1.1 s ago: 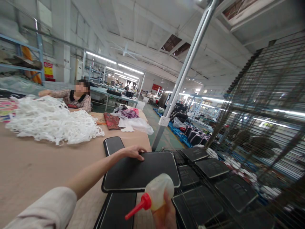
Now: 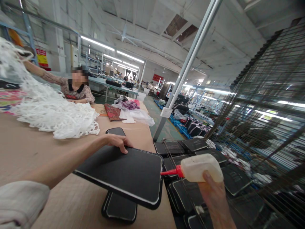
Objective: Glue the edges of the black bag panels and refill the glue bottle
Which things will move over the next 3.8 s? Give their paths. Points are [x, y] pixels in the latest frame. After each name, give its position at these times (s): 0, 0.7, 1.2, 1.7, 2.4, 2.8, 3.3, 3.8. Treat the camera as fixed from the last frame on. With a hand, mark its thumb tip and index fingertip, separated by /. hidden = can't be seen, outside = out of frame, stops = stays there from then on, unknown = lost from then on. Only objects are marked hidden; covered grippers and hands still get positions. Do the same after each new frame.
glue bottle with red nozzle: [199, 169] [201, 180] [205, 187] [212, 194] [208, 191] [201, 190] [194, 189] [190, 190]
black bag panel: [124, 174] [119, 173] [118, 171] [124, 176] [126, 181] [128, 182] [131, 181] [136, 178]
left hand: [127, 156]/[136, 155] [124, 157]/[133, 156] [124, 158]/[132, 157] [129, 161]/[136, 159] [132, 163]/[137, 163] [134, 163]/[138, 164] [136, 162]/[139, 164] [140, 159]/[141, 162]
right hand: [204, 169]/[205, 158] [207, 182]/[208, 167] [207, 192]/[211, 184] [206, 197]/[219, 194] [201, 196]/[212, 197] [202, 193]/[210, 188] [196, 192]/[204, 186] [191, 193]/[200, 185]

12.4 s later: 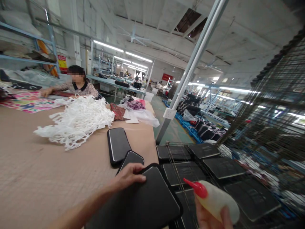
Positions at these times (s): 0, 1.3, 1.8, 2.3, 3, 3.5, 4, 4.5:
glue bottle with red nozzle: [214, 200] [193, 184] [183, 179] [174, 173] [182, 168] [173, 178] [178, 165] [171, 171]
black bag panel: [138, 205] hidden [87, 224] [124, 219] [92, 195] [88, 204] [79, 202] [81, 201]
right hand: [224, 205]/[215, 193] [204, 185]/[197, 172] [191, 181]/[188, 170] [180, 173]/[177, 166] [190, 172]/[184, 151] [182, 180]/[175, 153] [178, 166]/[179, 149] [178, 173]/[177, 154]

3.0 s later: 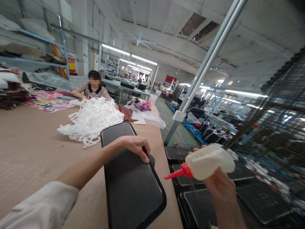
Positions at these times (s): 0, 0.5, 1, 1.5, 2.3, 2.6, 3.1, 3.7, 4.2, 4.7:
glue bottle with red nozzle: [207, 163] [201, 170] [203, 160] [195, 165] [190, 171] [192, 160] [196, 165] [196, 169] [190, 173] [188, 174]
black bag panel: [131, 181] [131, 187] [119, 187] [119, 186] [119, 198] [118, 198] [122, 200] [124, 201] [123, 204] [122, 205]
left hand: [149, 164]/[146, 162] [152, 176]/[150, 173] [139, 178]/[138, 176] [138, 176]/[138, 174] [142, 183]/[142, 181] [140, 184]/[140, 181] [143, 185]/[142, 181] [144, 185]/[143, 182] [146, 188]/[144, 184] [146, 191]/[145, 186]
right hand: [216, 165]/[206, 148] [212, 170]/[198, 150] [204, 160]/[201, 147] [204, 167]/[199, 151] [202, 172]/[192, 153] [195, 165]/[199, 149] [204, 165]/[197, 150] [207, 167]/[196, 149] [200, 174]/[189, 153] [199, 173]/[187, 153]

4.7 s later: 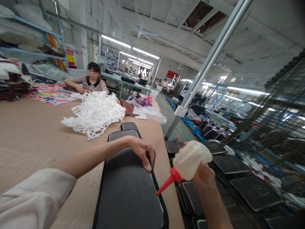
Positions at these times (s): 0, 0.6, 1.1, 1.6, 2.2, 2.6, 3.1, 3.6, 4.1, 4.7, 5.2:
glue bottle with red nozzle: [190, 162] [190, 167] [191, 169] [197, 170] [196, 171] [192, 170] [190, 171] [189, 173] [189, 175] [191, 177] [199, 183]
black bag panel: [130, 187] [124, 193] [120, 188] [121, 181] [120, 174] [118, 173] [118, 171] [118, 169] [117, 166] [115, 165] [115, 162]
left hand: [152, 175]/[150, 172] [147, 178]/[147, 175] [141, 173]/[140, 170] [138, 160]/[135, 159] [135, 153]/[131, 155] [135, 151]/[130, 153] [134, 151]/[128, 153] [134, 149]/[128, 152] [133, 148]/[125, 151] [132, 146]/[122, 148] [132, 143]/[123, 148]
right hand: [201, 161]/[189, 144] [202, 168]/[189, 147] [201, 169]/[189, 149] [204, 172]/[201, 156] [200, 173]/[204, 164] [197, 171]/[203, 162] [195, 172]/[199, 164] [193, 174]/[199, 165] [193, 176]/[198, 169] [195, 177]/[198, 170] [190, 187]/[200, 190]

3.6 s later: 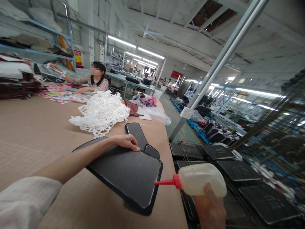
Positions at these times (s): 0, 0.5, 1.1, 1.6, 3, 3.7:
glue bottle with red nozzle: [199, 180] [199, 183] [201, 185] [210, 191] [205, 178] [198, 177]
black bag panel: [124, 171] [123, 168] [122, 167] [121, 163] [122, 176] [122, 177]
left hand: [141, 151]/[134, 154] [139, 151]/[131, 153] [138, 149]/[128, 149] [138, 145]/[129, 149] [137, 148]/[137, 154] [137, 148]/[138, 155]
right hand: [204, 182]/[209, 172] [204, 184]/[208, 176] [207, 186]/[208, 177] [200, 195]/[211, 199] [208, 179]/[214, 178] [202, 178]/[204, 178]

